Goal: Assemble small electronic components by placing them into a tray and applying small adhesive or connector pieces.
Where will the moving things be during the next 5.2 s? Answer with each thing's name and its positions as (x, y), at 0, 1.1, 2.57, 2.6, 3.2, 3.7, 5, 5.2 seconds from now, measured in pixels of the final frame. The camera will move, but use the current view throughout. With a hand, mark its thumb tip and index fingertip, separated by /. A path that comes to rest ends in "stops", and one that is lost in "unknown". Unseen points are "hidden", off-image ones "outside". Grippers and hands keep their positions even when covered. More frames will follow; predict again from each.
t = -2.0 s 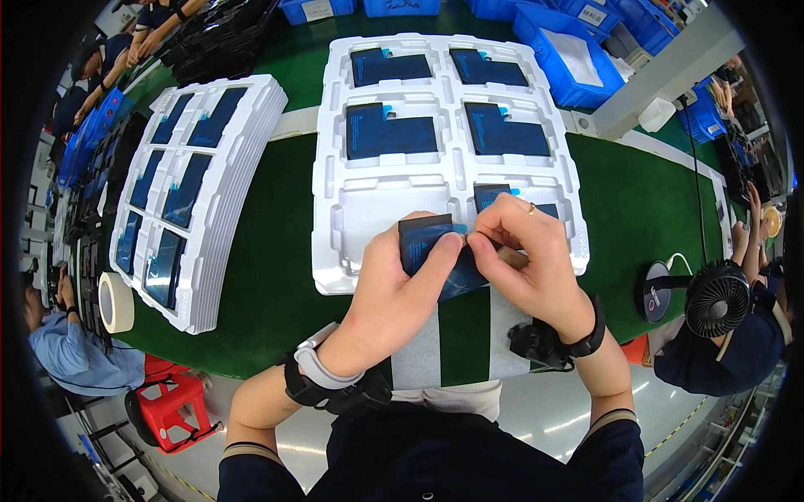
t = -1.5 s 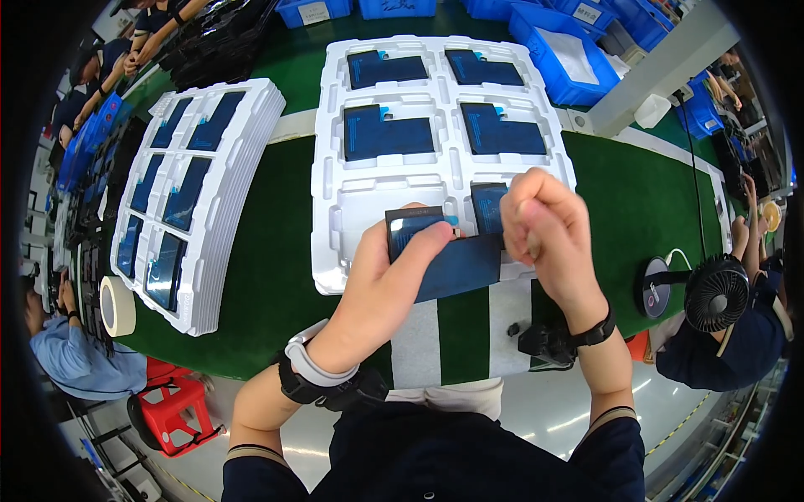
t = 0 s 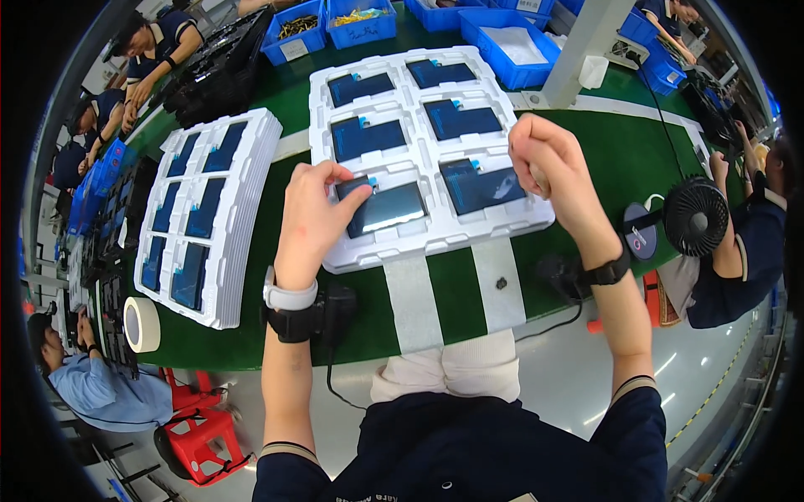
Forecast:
dark blue film-covered panel: (462, 120) (462, 120) (462, 120) (462, 120) (462, 120) (462, 120) (468, 118) (451, 149)
small black and tan adhesive strip: hidden (513, 278) hidden hidden hidden hidden (513, 93) (517, 101)
left hand: (364, 192)/(346, 178) (386, 176)/(404, 154) (336, 159)/(336, 155) (338, 161)/(336, 150) (353, 169)/(347, 149) (369, 171)/(365, 155) (380, 167)/(375, 155) (388, 169)/(388, 159)
right hand: (517, 145)/(519, 162) (513, 281)/(524, 273) (506, 234)/(520, 220) (509, 218)/(521, 205) (470, 141)/(470, 122) (478, 143)/(479, 110) (489, 123)/(497, 108) (472, 134)/(482, 123)

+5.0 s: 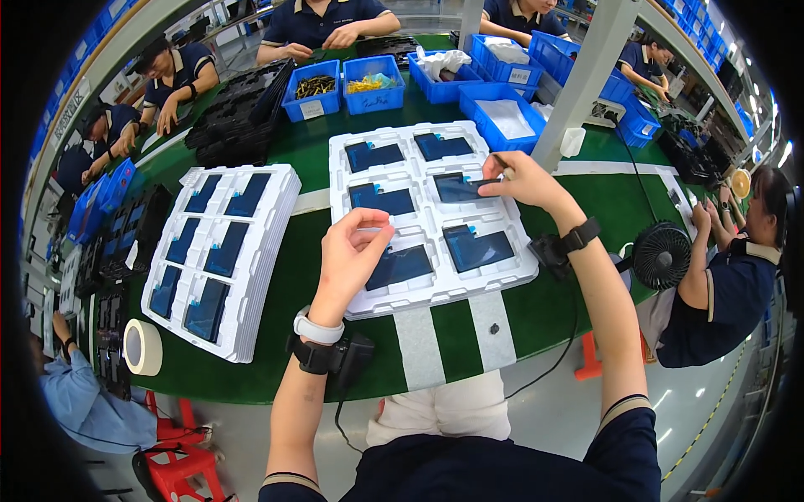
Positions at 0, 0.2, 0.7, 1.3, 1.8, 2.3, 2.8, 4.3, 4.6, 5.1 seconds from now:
dark blue film-covered panel: (465, 188) (452, 217) (457, 223) (461, 192) (456, 191) stops
dark blue film-covered panel: (382, 201) (382, 201) (382, 201) (382, 201) (382, 201) (382, 201) (380, 203) (396, 232) (401, 221) (400, 230)
small black and tan adhesive strip: (502, 166) (507, 176) (515, 182) (499, 161) (485, 182) (462, 175) hidden (467, 205) (470, 202) (476, 205)
left hand: (391, 230)/(386, 219) (400, 232)/(399, 223) (393, 227)/(398, 222) (362, 219)/(354, 205) (367, 222)/(358, 207) (369, 222)/(360, 208) (371, 226)/(362, 211) (395, 232)/(393, 220) (404, 223)/(401, 215) (400, 224)/(395, 220)
right hand: (482, 193)/(488, 179) (470, 204)/(478, 194) (479, 206)/(486, 202) (476, 179)/(487, 174) (476, 206)/(469, 187) (461, 199)/(448, 175) (406, 221)/(399, 192) (438, 211)/(434, 208) (445, 200)/(442, 197) (466, 208)/(467, 190)

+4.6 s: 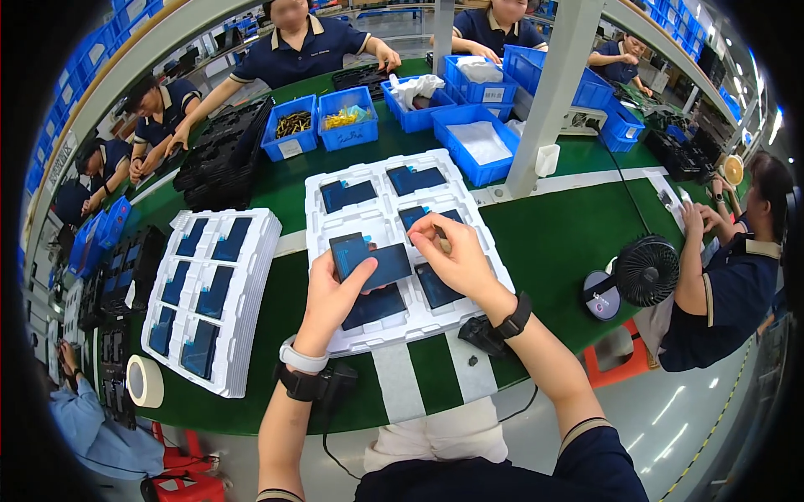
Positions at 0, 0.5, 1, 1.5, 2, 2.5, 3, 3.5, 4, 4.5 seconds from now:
dark blue film-covered panel: (369, 264) (368, 274) (369, 285) (366, 288) (363, 291) (366, 291) (369, 294) stops
small black and tan adhesive strip: (441, 237) (443, 242) (430, 275) (428, 276) (423, 282) (425, 282) (418, 282) stops
left hand: (375, 264)/(374, 255) (370, 266)/(368, 260) (384, 280)/(386, 271) (389, 282)/(385, 275) (391, 287)/(388, 279) (391, 288)/(389, 279) (386, 287)/(382, 285) stops
right hand: (415, 238)/(413, 234) (433, 246)/(433, 227) (414, 271)/(412, 263) (410, 276)/(408, 265) (410, 282)/(405, 270) (410, 282)/(406, 271) (404, 282)/(401, 275) stops

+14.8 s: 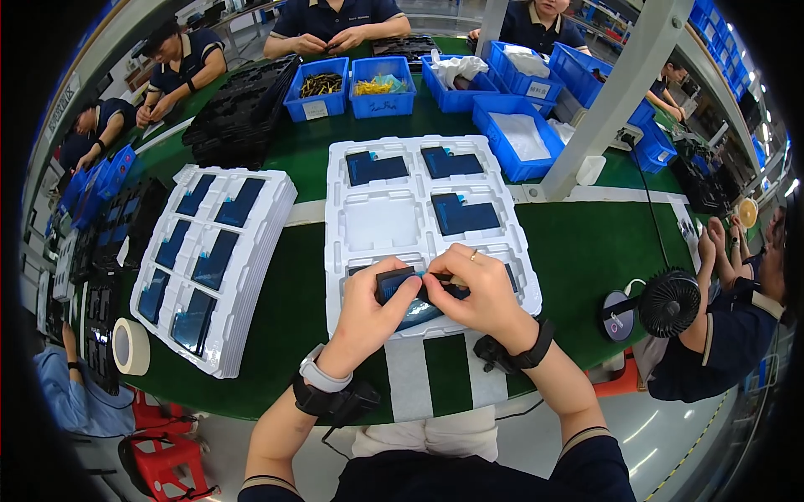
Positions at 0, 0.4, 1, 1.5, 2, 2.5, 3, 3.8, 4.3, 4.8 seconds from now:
dark blue film-covered panel: (408, 299) (407, 301) (410, 306) (414, 314) (412, 310) (405, 294) (409, 300) stops
small black and tan adhesive strip: (454, 281) (451, 285) (449, 294) (448, 305) (448, 305) (461, 279) stops
left hand: (414, 280)/(410, 279) (414, 283)/(408, 285) (417, 286)/(415, 288) (420, 292)/(423, 300) (421, 290)/(419, 295) (410, 274)/(412, 277) (418, 278)/(417, 279) stops
right hand: (430, 280)/(436, 275) (428, 283)/(437, 279) (431, 290)/(439, 286) (432, 300)/(439, 296) (434, 301)/(445, 297) (434, 276)/(439, 273) (431, 280)/(438, 276) (431, 284)/(441, 278) stops

